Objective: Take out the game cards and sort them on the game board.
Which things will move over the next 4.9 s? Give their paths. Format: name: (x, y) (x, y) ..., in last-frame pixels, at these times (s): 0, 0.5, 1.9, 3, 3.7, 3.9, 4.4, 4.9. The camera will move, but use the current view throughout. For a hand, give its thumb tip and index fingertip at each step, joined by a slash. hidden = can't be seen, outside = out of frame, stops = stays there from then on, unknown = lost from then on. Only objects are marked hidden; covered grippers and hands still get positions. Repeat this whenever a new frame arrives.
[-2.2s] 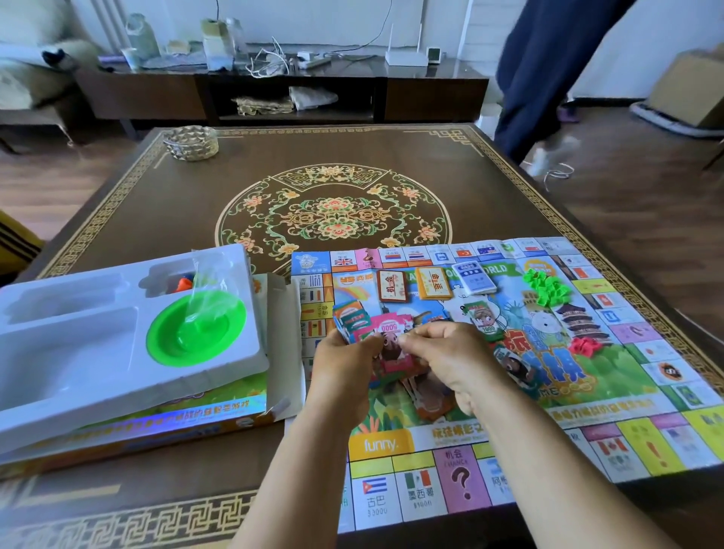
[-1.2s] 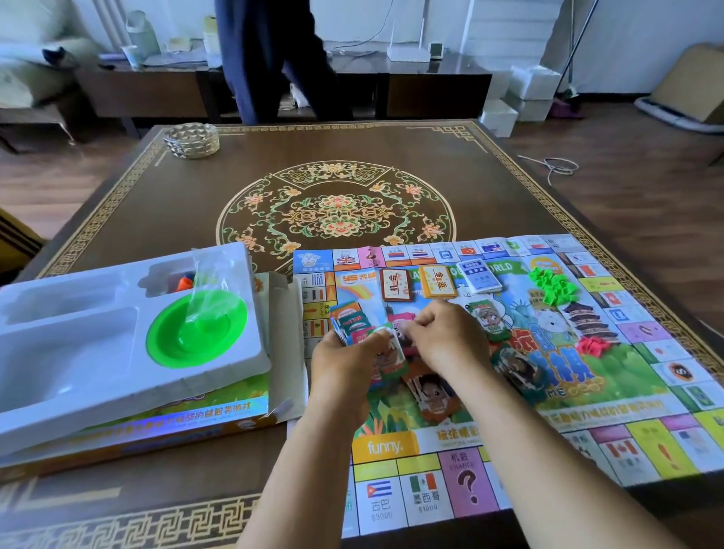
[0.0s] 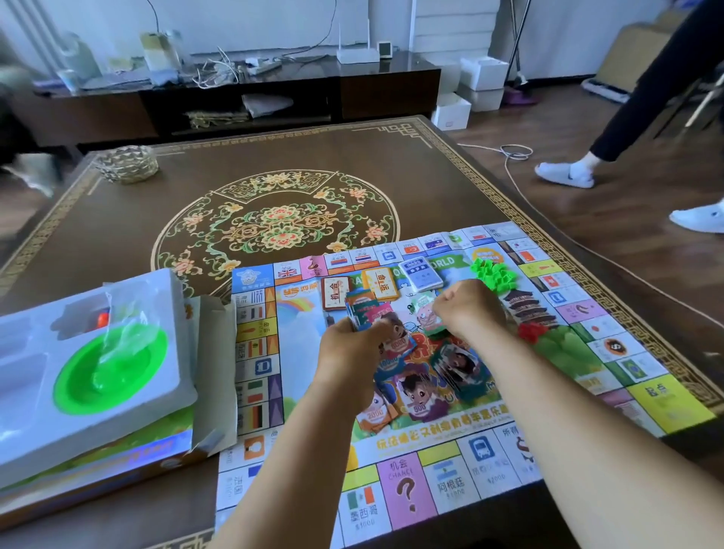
stack of game cards: (371, 315) (354, 324) (325, 343) (331, 336) (326, 334) stops
left hand: (393, 321)/(389, 324) (390, 327)/(383, 330) (342, 370)/(351, 359) (354, 352)/(354, 349) (352, 345)/(353, 346) stops
right hand: (441, 303)/(438, 312) (384, 330)/(389, 335) (363, 356)/(365, 372) (363, 355)/(372, 366) (369, 347)/(374, 357) (367, 349)/(377, 354) (370, 344)/(376, 344) (364, 343)/(371, 346)

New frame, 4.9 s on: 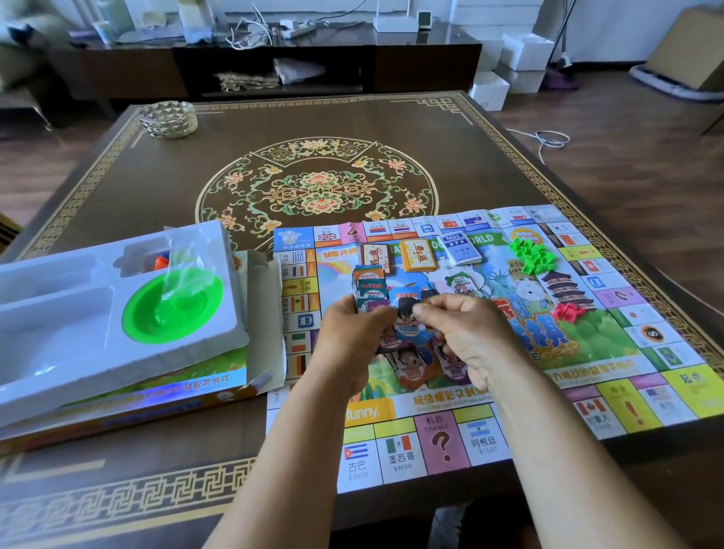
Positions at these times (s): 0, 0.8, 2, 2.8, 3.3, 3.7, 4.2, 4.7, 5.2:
stack of game cards: (371, 291) (358, 292) (343, 290) (363, 290) (431, 300) (429, 301) (411, 297) (394, 298) (404, 295)
blue character card: (408, 314) (424, 292) hidden hidden hidden hidden hidden (442, 305) (442, 305)
teal character card: hidden hidden (408, 322) (424, 309) (515, 340) (529, 338) stops
purple character card: hidden hidden hidden (388, 324) (446, 334) (447, 326) (439, 318) (453, 348) hidden
left hand: (397, 309)/(394, 304) (397, 302)/(384, 299) (369, 315)/(372, 298) (386, 314)/(390, 303) (449, 325)/(452, 314) (444, 330)/(451, 317) (439, 315)/(440, 309) (416, 308)/(416, 309) (418, 320)/(427, 315)
right hand: (410, 304)/(417, 307) (430, 282)/(434, 287) (408, 322)/(412, 300) (429, 297)/(425, 296) (503, 319)/(505, 325) (489, 306)/(492, 315) (440, 314)/(448, 330) (458, 336)/(471, 358) (430, 314)/(438, 331)

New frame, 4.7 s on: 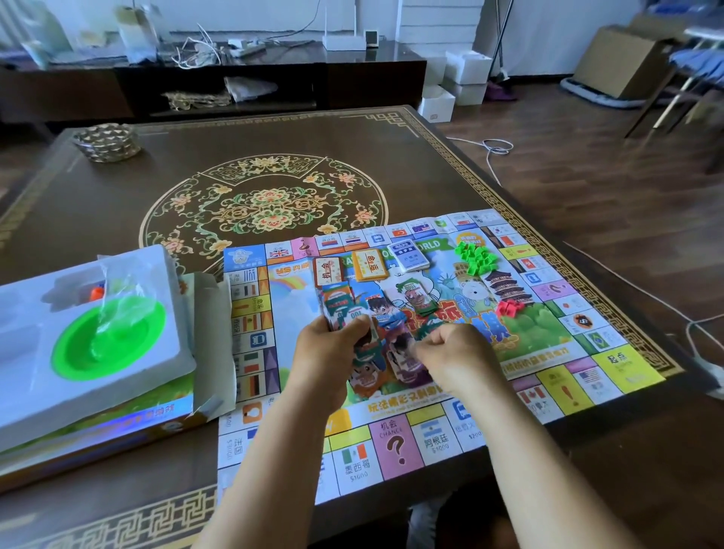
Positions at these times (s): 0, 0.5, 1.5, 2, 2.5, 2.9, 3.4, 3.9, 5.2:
stack of game cards: (344, 309) (353, 306) (358, 306) (356, 306) (358, 312) (365, 310) (373, 318) (369, 309) (371, 311)
teal character card: hidden (378, 319) (388, 327) (450, 301) (447, 336) (441, 343) hidden hidden hidden
left hand: (366, 317)/(366, 318) (369, 328)/(376, 323) (382, 320)/(380, 317) (377, 317)/(374, 314) (376, 320)/(375, 315) (384, 319)/(378, 317) (403, 332)/(399, 327) (394, 320)/(391, 320) (400, 325)/(400, 324)
right hand: (407, 340)/(422, 361) (377, 322)/(387, 337) (391, 327)/(394, 337) (454, 302)/(456, 307) (446, 328)/(455, 334) (438, 326)/(450, 331) (387, 316)/(391, 328) (403, 309)/(406, 316) (411, 316)/(417, 320)

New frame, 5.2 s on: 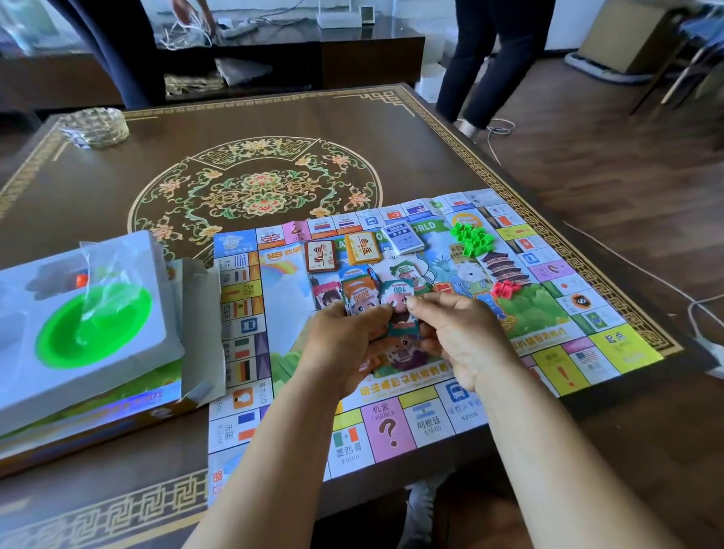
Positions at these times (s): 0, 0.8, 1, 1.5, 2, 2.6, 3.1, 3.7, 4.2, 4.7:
stack of game cards: (361, 293) (371, 298) (367, 296) (346, 293) (342, 293) (342, 299) (344, 287) (348, 293) (363, 296) (353, 295)
teal character card: (399, 306) (409, 310) (433, 301) (432, 323) (431, 318) hidden hidden hidden hidden hidden
pale green character card: hidden hidden (401, 306) (381, 301) (380, 303) (404, 289) (410, 277) stops
teal character card: hidden hidden hidden hidden hidden hidden (367, 319) (417, 283) (433, 321) hidden
left hand: (391, 307)/(391, 306) (399, 308)/(396, 306) (400, 306)/(389, 304) (382, 301)/(373, 301) (379, 305)/(372, 304) (379, 304)/(374, 309) (360, 299)/(379, 293) (374, 296)/(382, 305) (374, 309)/(385, 306) (382, 305)/(388, 303)
right hand: (403, 298)/(408, 302) (409, 301)/(417, 302) (433, 292)/(440, 297) (435, 306)/(445, 307) (424, 316)/(444, 298) (407, 284)/(407, 294) (384, 290)/(368, 286) (421, 273)/(417, 276) (426, 313)/(439, 320) (385, 295)/(387, 310)

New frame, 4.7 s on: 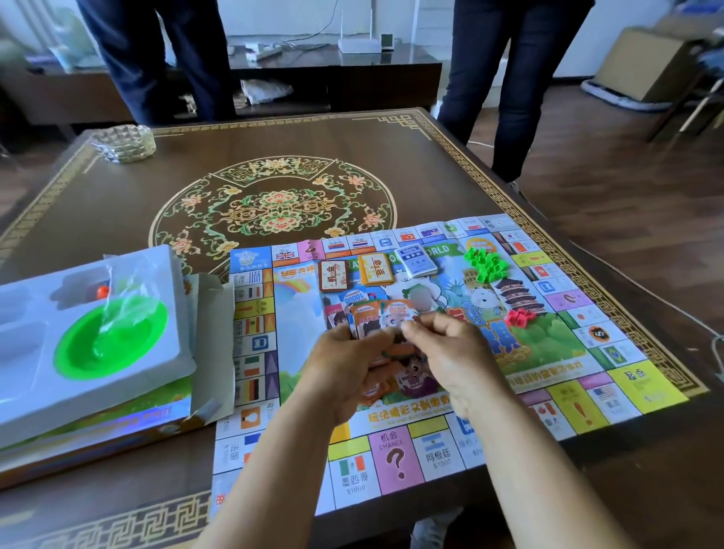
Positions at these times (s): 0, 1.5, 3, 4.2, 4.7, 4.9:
stack of game cards: (365, 318) (283, 317) (369, 324) (293, 309) (315, 318) (309, 320)
orange character card: (366, 320) (358, 366) hidden hidden hidden hidden
orange character card: hidden hidden (397, 330) (354, 362) (357, 382) hidden
orange character card: hidden hidden hidden hidden (346, 326) (365, 345)
left hand: (394, 330)/(400, 328) (317, 327)/(311, 321) (394, 337)/(392, 338) (322, 316)/(313, 320) (352, 333)/(348, 330) (320, 321)/(326, 322)
right hand: (397, 320)/(398, 334) (360, 353)/(374, 370) (452, 331)/(462, 346) (349, 350)/(372, 363) (352, 316)/(350, 331) (367, 329)/(374, 350)

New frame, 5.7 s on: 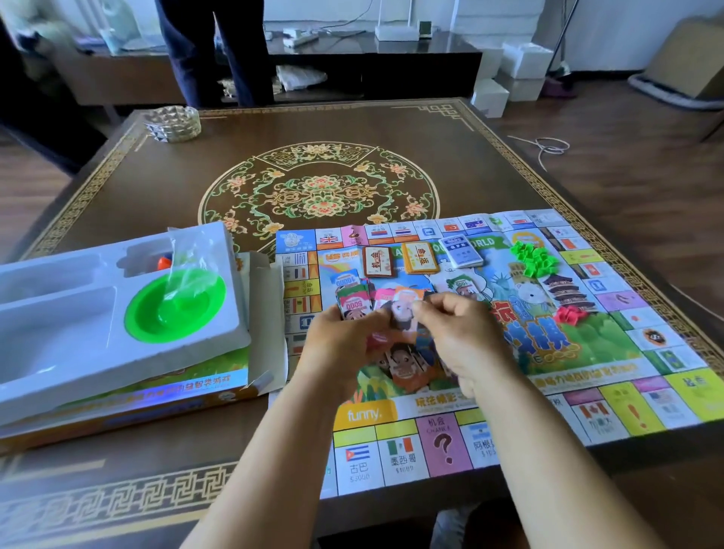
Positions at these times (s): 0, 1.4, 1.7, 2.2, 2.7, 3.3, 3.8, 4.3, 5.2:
stack of game cards: (354, 301) (352, 308) (377, 303) (361, 301) (359, 299) (336, 297) (347, 301) (346, 297) (340, 297)
orange character card: (404, 314) (404, 368) stops
pink character card: hidden hidden (412, 313) (398, 320) (400, 319) (397, 301) (387, 308) (390, 309) (395, 309)
pink character card: hidden hidden hidden hidden hidden (340, 308) (353, 311) (375, 308) (409, 281)
left hand: (390, 315)/(384, 310) (389, 327)/(380, 327) (388, 317)/(400, 321) (391, 308)/(394, 308) (389, 309)/(390, 308) (371, 307)/(365, 306) (362, 317)/(367, 303) (380, 299)/(376, 299) (355, 318)/(355, 305)
right hand: (410, 300)/(410, 316) (414, 316)/(408, 324) (412, 305)/(418, 321) (397, 308)/(404, 318) (399, 304)/(408, 313) (401, 291)/(411, 299) (386, 284)/(395, 300) (378, 307)/(380, 318) (415, 276)/(420, 283)

